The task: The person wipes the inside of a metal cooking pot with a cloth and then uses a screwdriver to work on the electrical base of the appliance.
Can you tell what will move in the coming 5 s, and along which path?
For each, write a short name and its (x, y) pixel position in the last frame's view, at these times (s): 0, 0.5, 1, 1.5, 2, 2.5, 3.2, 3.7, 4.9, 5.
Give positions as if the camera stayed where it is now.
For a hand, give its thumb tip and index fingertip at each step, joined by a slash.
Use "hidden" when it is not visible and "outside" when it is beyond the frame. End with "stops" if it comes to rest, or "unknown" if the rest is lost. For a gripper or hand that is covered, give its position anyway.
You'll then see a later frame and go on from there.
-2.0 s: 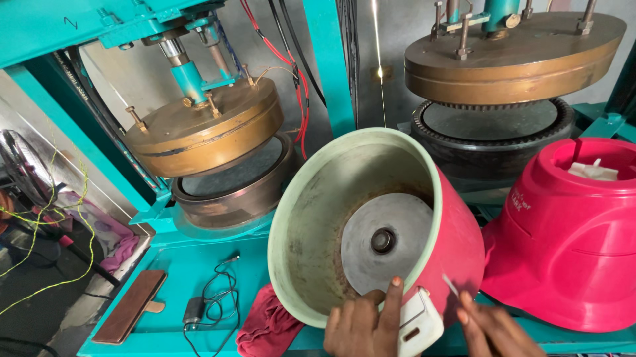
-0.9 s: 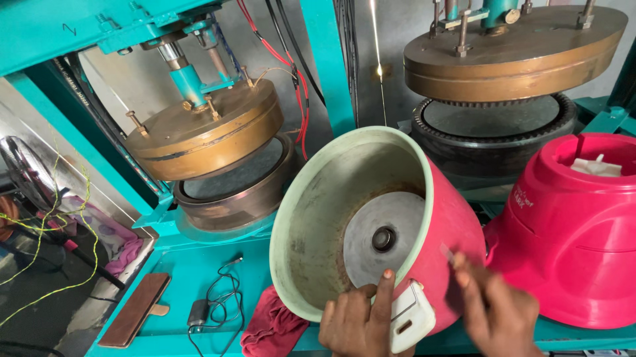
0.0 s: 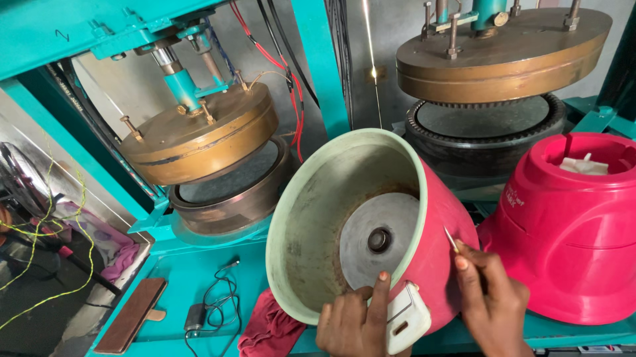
yellow-handled screwdriver: (457, 250) (459, 262) (425, 295) (432, 280) (444, 272) (437, 260) (436, 260) (438, 249) (454, 259) (454, 277)
left hand: (403, 302)/(378, 271) (436, 329)/(377, 270) (438, 322)/(383, 293) (436, 320)/(385, 292) (436, 318)/(385, 292) (434, 319)/(385, 293) (433, 317)/(382, 290) (434, 317)/(381, 293) outside/(394, 279) outside/(395, 277)
right hand: (464, 262)/(465, 255) (461, 272)/(462, 265) (438, 306)/(432, 286) (444, 289)/(444, 280) (450, 280)/(450, 272) (447, 269)/(446, 260) (446, 270)/(445, 259) (445, 259)/(444, 248) (468, 282)/(459, 251) (454, 297)/(456, 262)

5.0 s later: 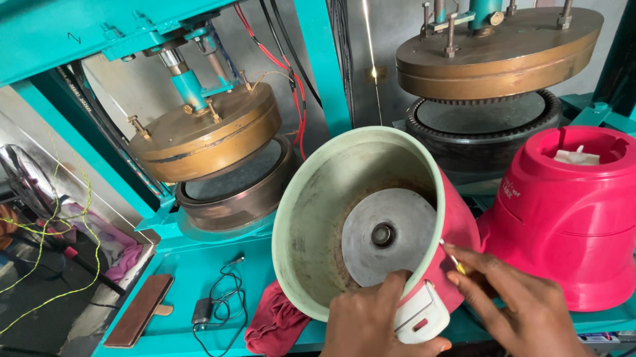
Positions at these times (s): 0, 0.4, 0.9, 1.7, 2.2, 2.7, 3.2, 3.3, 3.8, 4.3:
yellow-handled screwdriver: (458, 265) (450, 268) (449, 269) (430, 272) (469, 245) (458, 243) (469, 247) (470, 244) (464, 247) (458, 235)
left hand: (447, 348)/(401, 267) (446, 345)/(401, 269) (444, 349)/(398, 271) (444, 349)/(398, 275) (444, 347)/(398, 274) (443, 334)/(400, 268) (431, 311)/(402, 270) (445, 338)/(402, 269) (448, 339)/(401, 270) (447, 343)/(401, 270)
right hand: (459, 284)/(459, 251) (453, 282)/(452, 255) (452, 283)/(445, 258) (435, 289)/(437, 271) (454, 247)/(455, 233) (452, 242)/(453, 231) (458, 240)/(458, 233) (458, 237)/(457, 228) (453, 240)/(457, 232) (456, 233)/(458, 231)

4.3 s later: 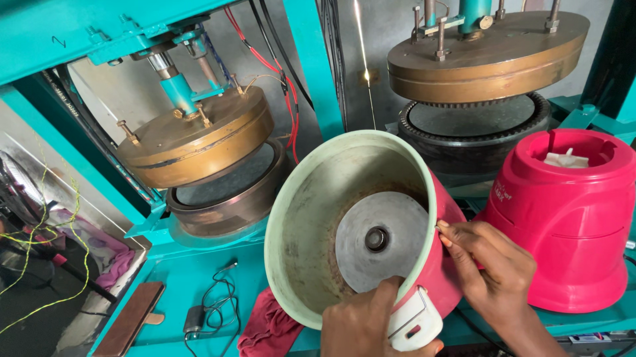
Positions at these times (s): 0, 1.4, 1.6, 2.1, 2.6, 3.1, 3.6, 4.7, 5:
yellow-handled screwdriver: (450, 238) (449, 229) (449, 227) (450, 224) (449, 224) (451, 238) (453, 218) stops
right hand: (449, 236)/(450, 234) (456, 230)/(454, 225) (453, 227)/(454, 225) (454, 223)/(455, 222) (453, 225)/(454, 223) (452, 236)/(451, 229) (453, 217)/(452, 212) (453, 218)/(454, 212) (451, 220)/(455, 219)

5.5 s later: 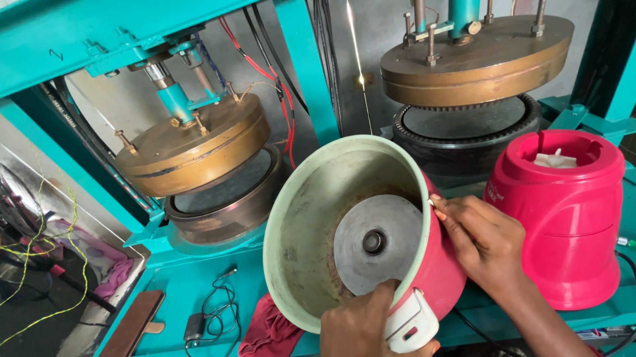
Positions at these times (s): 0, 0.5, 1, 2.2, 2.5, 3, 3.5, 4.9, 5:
yellow-handled screwdriver: (440, 211) (444, 226) (446, 223) (442, 203) (443, 211) (439, 203) (441, 269) (484, 303) (484, 302)
left hand: (438, 348)/(389, 281) (438, 348)/(390, 281) (439, 344)/(391, 280) (438, 342)/(391, 278) (438, 342)/(391, 276) (438, 347)/(391, 280) (436, 347)/(397, 283) (434, 348)/(376, 292) (435, 350)/(376, 293)
right hand: (444, 212)/(444, 207) (451, 226)/(445, 218) (450, 223)/(448, 219) (447, 207)/(448, 203) (445, 214)/(446, 208) (441, 204)/(441, 200) (444, 265)/(444, 256) (516, 339)/(489, 292) (526, 331)/(506, 293)

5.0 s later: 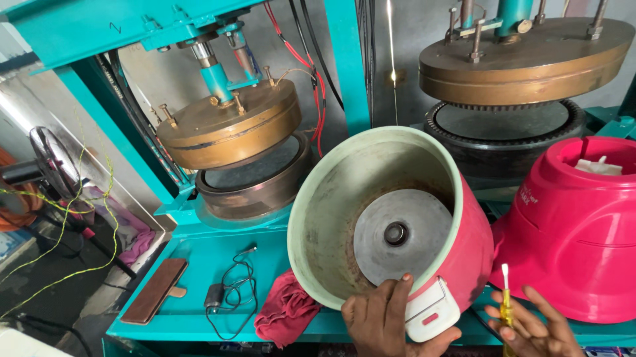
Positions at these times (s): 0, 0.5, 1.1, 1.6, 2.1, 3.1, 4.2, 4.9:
yellow-handled screwdriver: (507, 302) (491, 308) (477, 309) (468, 310) (480, 308) (460, 328) (452, 314) (449, 315)
left hand: (458, 336)/(403, 277) (457, 336)/(403, 278) (454, 334)/(400, 282) (458, 333)/(404, 279) (457, 331)/(404, 278) (451, 329)/(398, 285) (403, 299)/(401, 277) (398, 289)/(398, 277)
right hand: (549, 335)/(530, 296) (505, 332)/(515, 295) (478, 325)/(492, 308) (467, 337)/(481, 307) (483, 343)/(495, 320) (481, 340)/(472, 328) (460, 343)/(450, 317) (456, 320)/(445, 316)

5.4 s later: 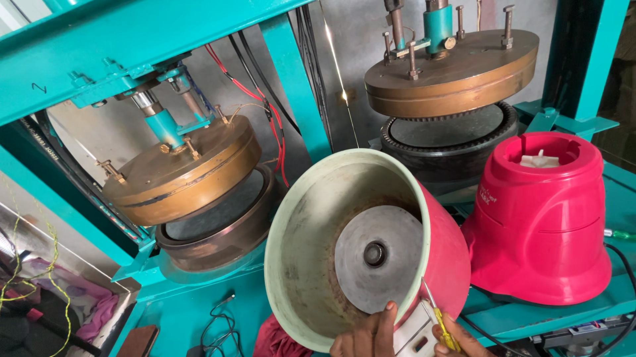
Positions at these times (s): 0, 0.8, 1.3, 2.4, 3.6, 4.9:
yellow-handled screwdriver: (441, 319) (445, 321) (445, 326) (443, 319) (463, 303) (463, 296)
left hand: (381, 309)/(384, 304) (381, 319)/(382, 308) (378, 313)/(381, 304) (378, 310)/(381, 306) (383, 317)/(379, 321) (431, 300)/(404, 267)
right hand: (449, 331)/(437, 315) (447, 337)/(439, 309) (444, 328)/(438, 312) (448, 317)/(445, 311) (479, 330)/(469, 303) (470, 314)/(476, 306)

